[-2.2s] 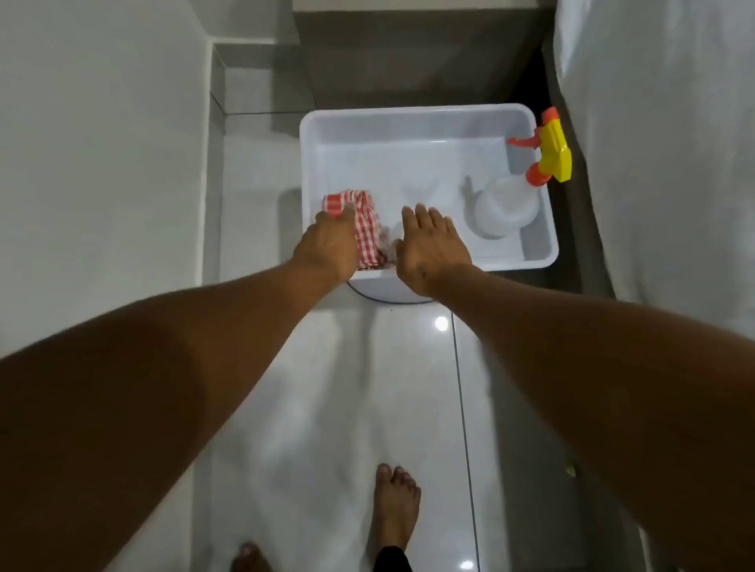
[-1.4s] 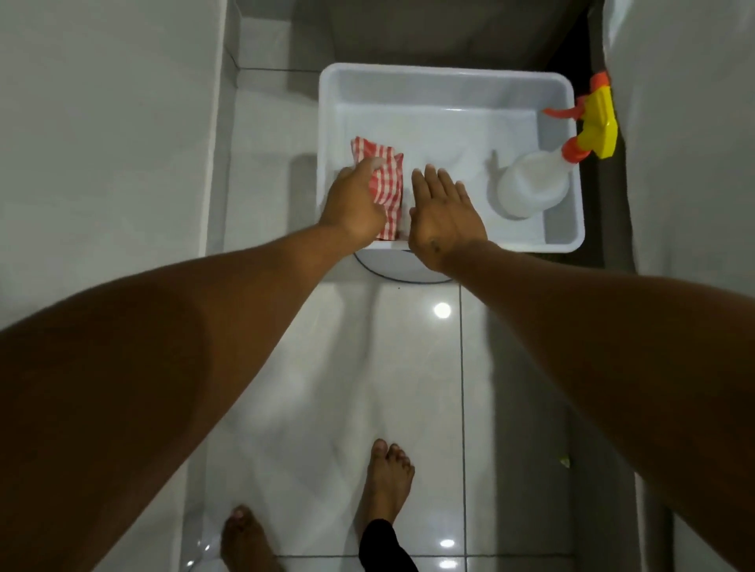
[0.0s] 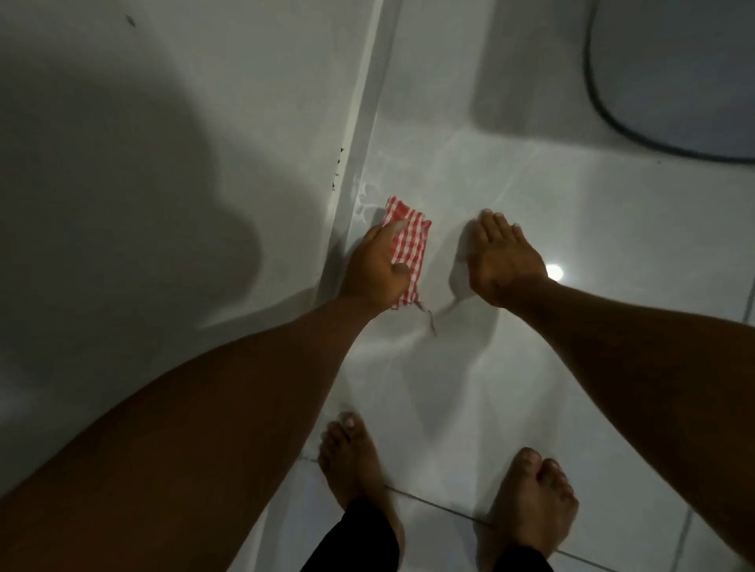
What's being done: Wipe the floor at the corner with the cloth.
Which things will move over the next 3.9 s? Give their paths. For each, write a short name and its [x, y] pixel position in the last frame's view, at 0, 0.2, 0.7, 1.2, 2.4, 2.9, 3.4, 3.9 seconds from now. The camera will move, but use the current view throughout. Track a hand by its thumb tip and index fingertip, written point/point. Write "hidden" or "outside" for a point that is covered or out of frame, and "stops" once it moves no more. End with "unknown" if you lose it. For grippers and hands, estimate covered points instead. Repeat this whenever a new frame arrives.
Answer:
red and white checkered cloth: [405, 251] [388, 247] [372, 249] [380, 217] [390, 159] [380, 198] [381, 166] [391, 139]
left hand: [402, 266]/[402, 224] [386, 259]/[381, 221] [419, 255]/[391, 214] [408, 226]/[391, 187] [407, 196]/[411, 133] [387, 210]/[395, 171] [399, 197]/[394, 138] [417, 174]/[407, 106]
right hand: [473, 250]/[479, 217] [459, 248]/[473, 211] [449, 246]/[475, 206] stops

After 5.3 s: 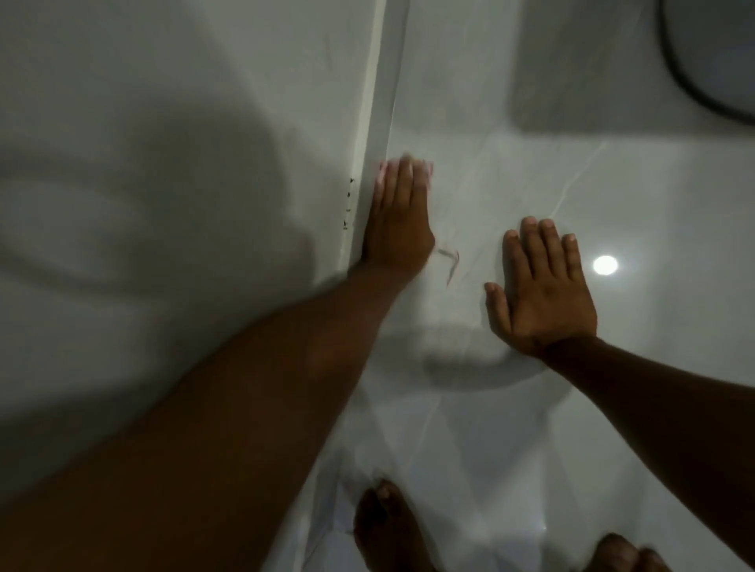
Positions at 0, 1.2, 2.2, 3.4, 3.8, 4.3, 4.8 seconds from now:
red and white checkered cloth: [402, 203] [396, 249] [382, 326] [412, 123] [393, 275] [410, 287] [487, 279]
left hand: [410, 209]/[417, 171] [411, 262]/[411, 216] [393, 339]/[397, 300] [437, 166]/[427, 83] [415, 278]/[414, 243] [437, 289]/[374, 259] [506, 248]/[476, 235]
right hand: [494, 282]/[522, 230] [492, 283]/[518, 232] [493, 281]/[519, 230] [492, 280]/[517, 229] [493, 282]/[517, 231] [495, 278]/[504, 227] [572, 249]/[582, 172]

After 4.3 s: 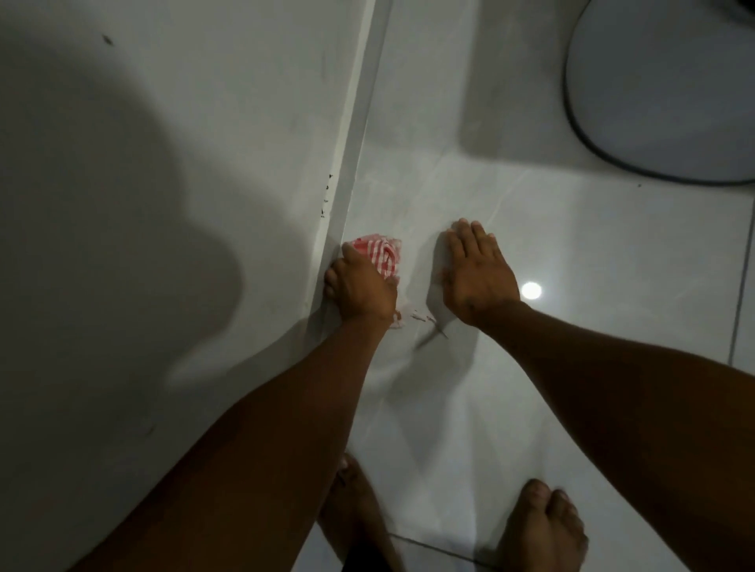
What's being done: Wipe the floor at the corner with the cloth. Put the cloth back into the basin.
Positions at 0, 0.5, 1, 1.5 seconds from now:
red and white checkered cloth: [375, 274] [443, 256] outside outside
left hand: [398, 276]/[344, 248] [459, 229]/[435, 223] outside outside
right hand: [446, 266]/[455, 227] [504, 231]/[512, 178] outside outside

